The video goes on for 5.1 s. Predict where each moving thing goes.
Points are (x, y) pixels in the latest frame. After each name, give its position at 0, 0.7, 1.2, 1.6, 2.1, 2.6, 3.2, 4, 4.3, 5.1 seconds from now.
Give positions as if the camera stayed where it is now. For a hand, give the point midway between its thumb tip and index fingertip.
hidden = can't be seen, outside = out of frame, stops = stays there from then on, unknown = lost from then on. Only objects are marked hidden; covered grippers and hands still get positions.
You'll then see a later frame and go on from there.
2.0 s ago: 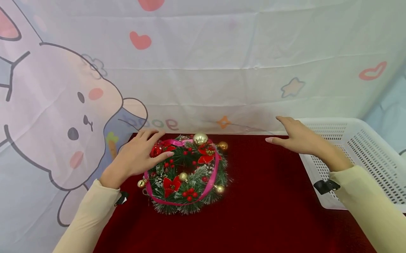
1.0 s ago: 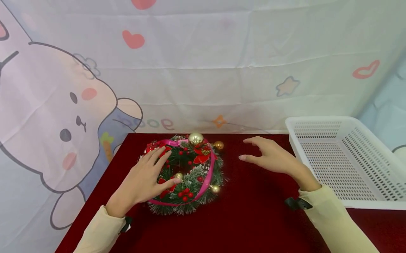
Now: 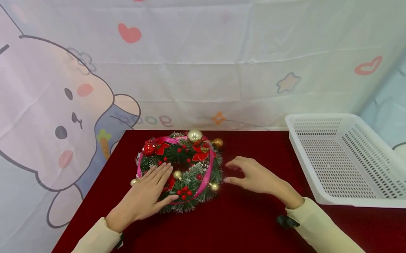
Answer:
small gold ball ornament: (215, 187) (215, 187) (215, 187) (214, 186) (214, 186) (212, 181) (209, 175) (221, 152) (225, 148) (258, 127)
right hand: (223, 171) (213, 182) (211, 185) (211, 184) (211, 185) (209, 180) (205, 174) (219, 153) (224, 148) (254, 129)

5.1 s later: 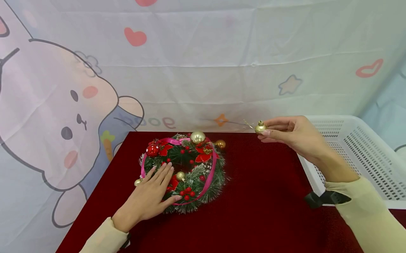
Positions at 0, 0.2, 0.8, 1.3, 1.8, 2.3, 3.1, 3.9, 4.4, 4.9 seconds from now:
small gold ball ornament: (260, 129) (268, 124) (295, 114) (312, 113) (325, 119) (329, 123) (338, 134) (342, 147) (339, 151) (322, 154)
right hand: (256, 130) (264, 126) (290, 116) (307, 115) (318, 120) (320, 124) (327, 135) (330, 148) (330, 152) (327, 137)

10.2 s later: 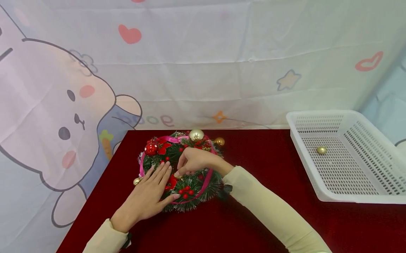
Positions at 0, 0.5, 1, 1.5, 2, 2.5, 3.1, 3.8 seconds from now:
small gold ball ornament: (179, 175) (179, 176) (181, 179) (189, 182) (192, 180) (200, 170) (228, 143) hidden
right hand: (178, 172) (177, 173) (178, 176) (186, 178) (189, 177) (197, 167) (224, 142) unknown

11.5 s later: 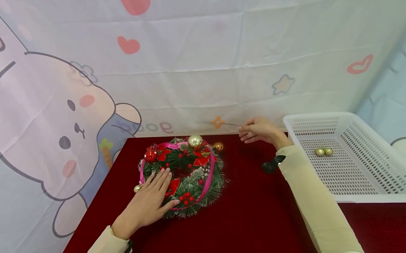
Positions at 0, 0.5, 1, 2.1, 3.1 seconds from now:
small copper ball ornament: (218, 147) (218, 147) (218, 147) (216, 141) (212, 134)

